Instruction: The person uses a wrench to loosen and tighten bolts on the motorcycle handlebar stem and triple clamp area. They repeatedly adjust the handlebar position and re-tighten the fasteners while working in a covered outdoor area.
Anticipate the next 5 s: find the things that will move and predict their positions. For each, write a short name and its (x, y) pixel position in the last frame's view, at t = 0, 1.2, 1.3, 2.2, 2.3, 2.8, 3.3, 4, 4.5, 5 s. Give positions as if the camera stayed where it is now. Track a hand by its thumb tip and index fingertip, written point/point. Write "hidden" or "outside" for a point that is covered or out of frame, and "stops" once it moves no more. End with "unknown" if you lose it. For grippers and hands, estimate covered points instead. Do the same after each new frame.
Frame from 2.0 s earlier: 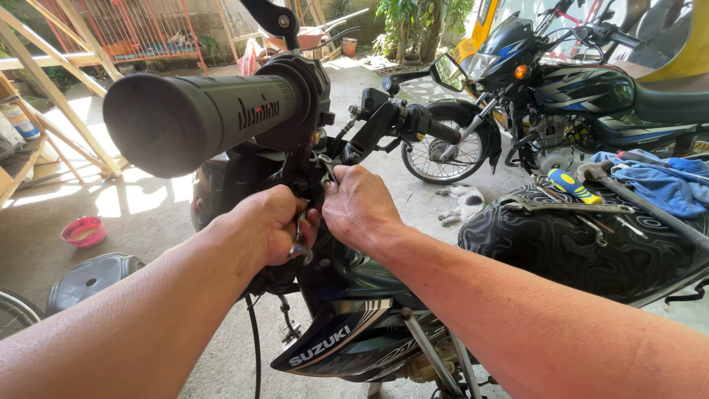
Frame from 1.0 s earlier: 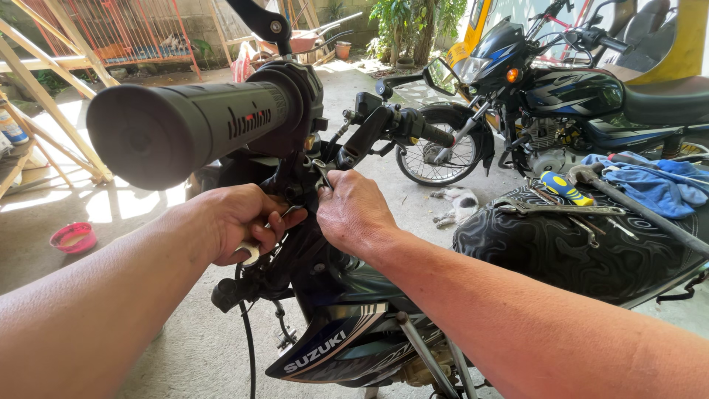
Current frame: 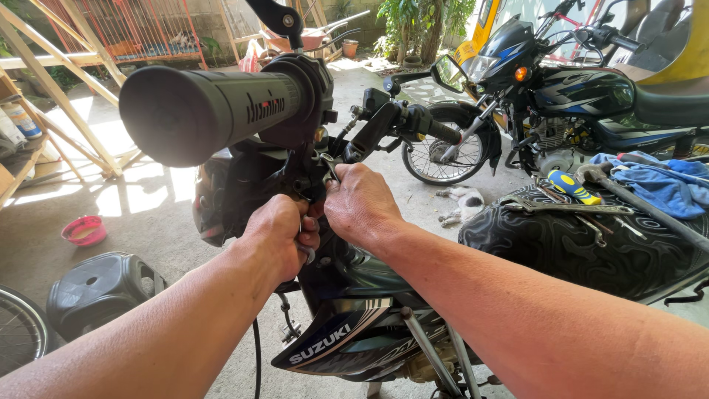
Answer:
shiny silver combination wrench: (304, 231) (285, 224) (279, 221) (270, 222) (272, 221) (274, 218) (267, 219) (261, 219) (255, 224) (257, 230)
left hand: (305, 204)/(312, 202) (299, 200)/(308, 200) (293, 199)/(301, 197) (295, 205)/(305, 212) (294, 206)/(305, 215) (305, 191)/(301, 200) (304, 176)/(292, 199) (305, 178)/(284, 199) (306, 181)/(284, 201) (301, 201)/(283, 218)

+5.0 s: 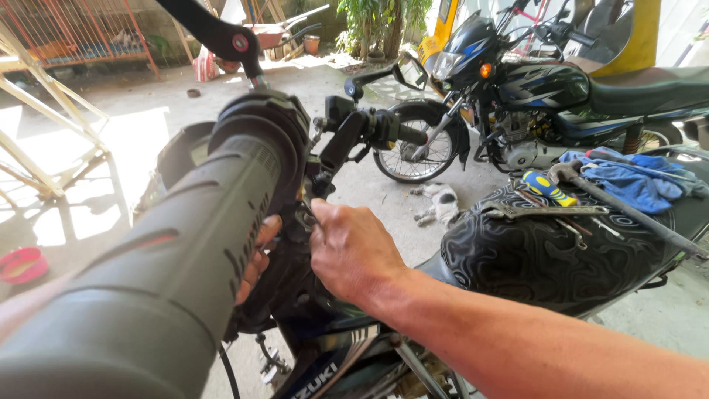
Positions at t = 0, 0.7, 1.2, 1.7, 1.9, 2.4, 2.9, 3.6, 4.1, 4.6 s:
dark steel ring wrench: (311, 212) (306, 212) hidden hidden hidden hidden (296, 200) (297, 206) stops
left hand: (272, 243)/(251, 267) (276, 222)/(256, 234) (291, 232)/(269, 244) (305, 230)/(280, 242) (304, 227)/(280, 240) (293, 225)/(268, 241) (276, 219)/(248, 237) (266, 223)/(243, 240) (269, 223)/(249, 233) (276, 224)/(257, 237)
right hand: (311, 223)/(315, 228) (304, 237)/(299, 245) (309, 203)/(306, 224) (294, 221)/(297, 228) (277, 219)/(285, 223) (289, 220)/(309, 227) (297, 203)/(303, 229) (299, 206)/(315, 228) (294, 209)/(312, 225) (296, 208)/(317, 228)

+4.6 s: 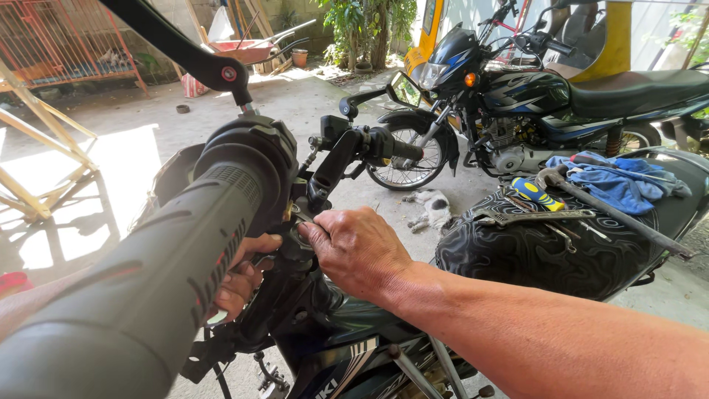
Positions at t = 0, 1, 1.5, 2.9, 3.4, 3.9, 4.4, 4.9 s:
shiny silver combination wrench: (222, 310) (227, 295) (230, 288) (250, 298) (242, 305) (285, 309) (298, 304) (303, 301)
dark steel ring wrench: (306, 222) (325, 233) (309, 218) (329, 238) stops
left hand: (282, 240)/(264, 254) (285, 239)/(271, 259) (284, 238)/(268, 260) (265, 263)/(278, 264) (258, 271)/(263, 264) (276, 271)/(286, 262) (283, 270)/(281, 250) (279, 257)/(286, 250)

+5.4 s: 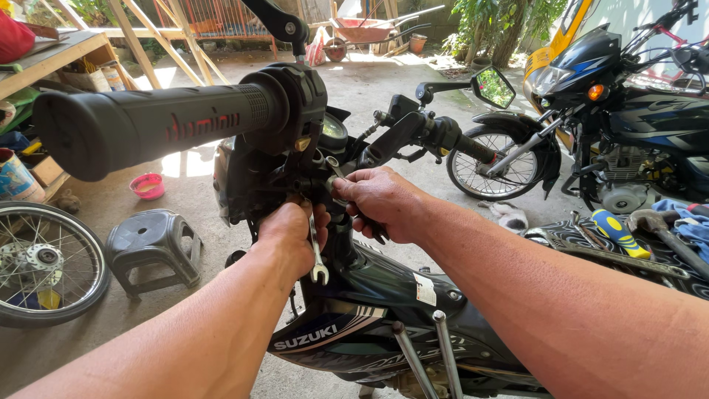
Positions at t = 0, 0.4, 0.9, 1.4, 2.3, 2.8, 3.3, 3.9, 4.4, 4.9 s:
shiny silver combination wrench: (314, 241) (319, 236) (321, 238) (320, 239) (323, 237) (330, 245) (337, 254) (336, 250) (328, 236) (324, 236)
dark steel ring wrench: (349, 194) (349, 194) (348, 194) (348, 192) (348, 190) (348, 191) (348, 191) (344, 180) stops
left hand: (305, 204)/(311, 198) (299, 193)/(305, 193) (299, 195)/(303, 194) (304, 198)/(304, 194) (307, 190)/(314, 195) (319, 201)/(328, 195) (317, 197)/(328, 192) (318, 207)/(326, 200) (319, 207)/(332, 209) (318, 203)/(323, 214)

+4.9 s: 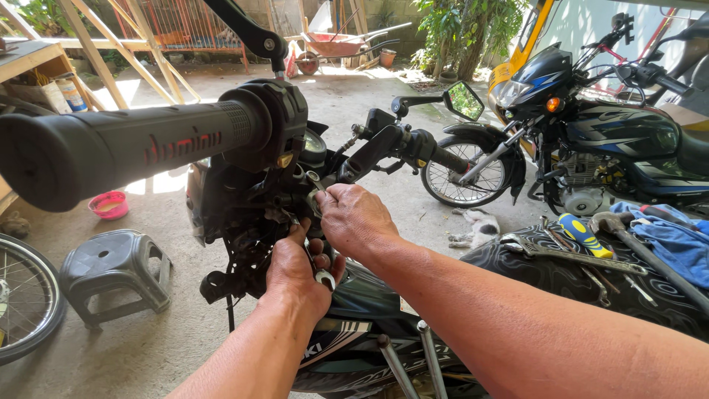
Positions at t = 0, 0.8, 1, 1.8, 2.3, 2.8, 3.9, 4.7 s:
shiny silver combination wrench: (310, 254) (316, 254) (315, 250) (312, 244) (311, 244) (310, 245) (304, 238) (306, 236)
left hand: (303, 220)/(309, 231) (300, 228)/(315, 227) (300, 224)/(317, 225) (299, 222)/(323, 221) (297, 223)/(323, 223) (299, 225)/(321, 223) (265, 192)/(312, 220) (268, 192)/(309, 219)

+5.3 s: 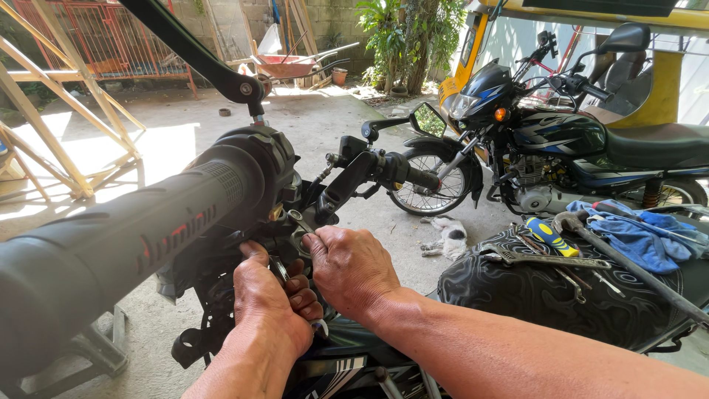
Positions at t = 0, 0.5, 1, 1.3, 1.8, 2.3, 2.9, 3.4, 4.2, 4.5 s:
shiny silver combination wrench: (289, 284) (290, 284) (291, 284) (289, 285) (295, 286) (292, 295) (295, 289) (297, 291) stops
dark steel ring wrench: (309, 232) (310, 232) (309, 233) (310, 233) (318, 238) (315, 243) (318, 235) (318, 238) (318, 239) (321, 243)
left hand: (242, 243)/(293, 267) (244, 241)/(293, 266) (242, 243)/(290, 269) (241, 243)/(294, 268) (242, 250)/(301, 271) (255, 267)/(297, 275) (259, 265)/(299, 268) (256, 260)/(302, 271) (251, 253)/(302, 268) (240, 248)/(306, 269)
right hand: (308, 236)/(317, 257) (309, 236)/(317, 254) (308, 236)/(317, 255) (307, 238)/(317, 257) (313, 241)/(322, 260) (313, 246)/(309, 267) (325, 231)/(330, 251) (326, 236)/(332, 259) stops

